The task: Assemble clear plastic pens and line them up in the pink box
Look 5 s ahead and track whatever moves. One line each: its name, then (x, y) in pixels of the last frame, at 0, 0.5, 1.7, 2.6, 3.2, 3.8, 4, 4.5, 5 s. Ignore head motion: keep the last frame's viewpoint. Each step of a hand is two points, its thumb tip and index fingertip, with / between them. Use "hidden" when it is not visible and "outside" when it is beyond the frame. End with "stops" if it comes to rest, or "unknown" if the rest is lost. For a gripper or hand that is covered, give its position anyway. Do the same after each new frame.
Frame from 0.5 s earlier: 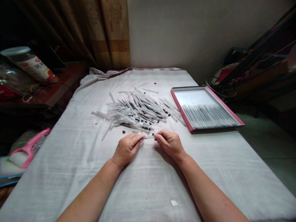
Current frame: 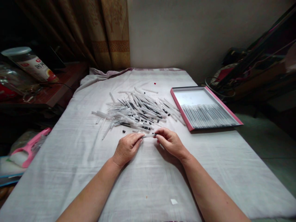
clear pen cap: hidden hidden hidden hidden hidden hidden (135, 132) (139, 135) (140, 140)
left hand: (142, 140)/(145, 136) (142, 140)/(145, 136) (142, 141)/(146, 137) (138, 138)/(138, 137) (142, 141)/(142, 139) (136, 134)/(135, 132) (136, 136)/(136, 132) (138, 137)/(138, 134) (143, 142)/(144, 139)
right hand: (156, 136)/(154, 136) (156, 137)/(155, 136) (157, 136)/(156, 137) (160, 134)/(159, 134) (152, 142)/(148, 135) (157, 137)/(152, 135) (156, 137)/(152, 136) (156, 138)/(151, 137) (154, 143)/(150, 141)

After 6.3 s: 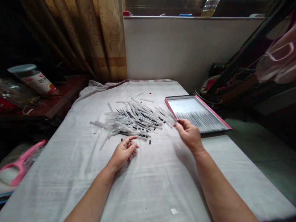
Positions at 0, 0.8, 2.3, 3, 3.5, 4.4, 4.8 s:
clear plastic pen: (172, 123) (186, 120) hidden hidden hidden hidden hidden
clear plastic pen barrel: hidden hidden (146, 138) (141, 141) (137, 139) (136, 141) (140, 143)
black ink refill: hidden hidden hidden hidden (162, 123) (147, 137) hidden
left hand: (139, 144)/(137, 138) (140, 144)/(139, 141) (138, 145)/(138, 136) (137, 145)/(138, 142) (133, 142)/(135, 138) (135, 144)/(137, 140) (137, 145)/(139, 141)
right hand: (176, 124)/(175, 122) (186, 121)/(186, 122) (154, 137)/(154, 139) (156, 133)/(156, 133) (167, 127)/(167, 127) (158, 132)/(157, 132) (145, 144)/(143, 130)

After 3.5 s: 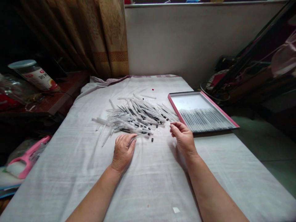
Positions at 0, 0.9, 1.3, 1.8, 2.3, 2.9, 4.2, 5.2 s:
clear plastic pen barrel: (139, 136) (138, 138) (142, 141) (143, 138) (145, 138) stops
black ink refill: (166, 120) (149, 134) hidden hidden hidden hidden hidden hidden
left hand: (135, 139)/(137, 135) (137, 141)/(139, 137) (139, 142)/(141, 138) (137, 140)/(139, 137) (139, 142)/(142, 138) stops
right hand: (171, 125)/(170, 124) (161, 129)/(159, 129) (148, 141)/(145, 127) (153, 140)/(152, 139) (152, 137)/(152, 136) (153, 138)/(151, 140) (153, 139)/(151, 140) (153, 139)/(152, 143)

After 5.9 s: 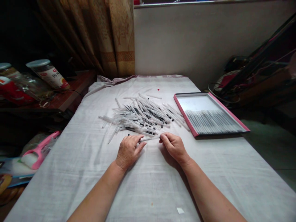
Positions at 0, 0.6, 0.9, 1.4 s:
left hand: (144, 142)/(144, 138) (144, 142)/(143, 141) (134, 132)/(134, 131) (128, 129)/(127, 127)
right hand: (161, 135)/(160, 143) (158, 137)/(155, 132) (156, 141)/(154, 141) (157, 140)/(153, 137)

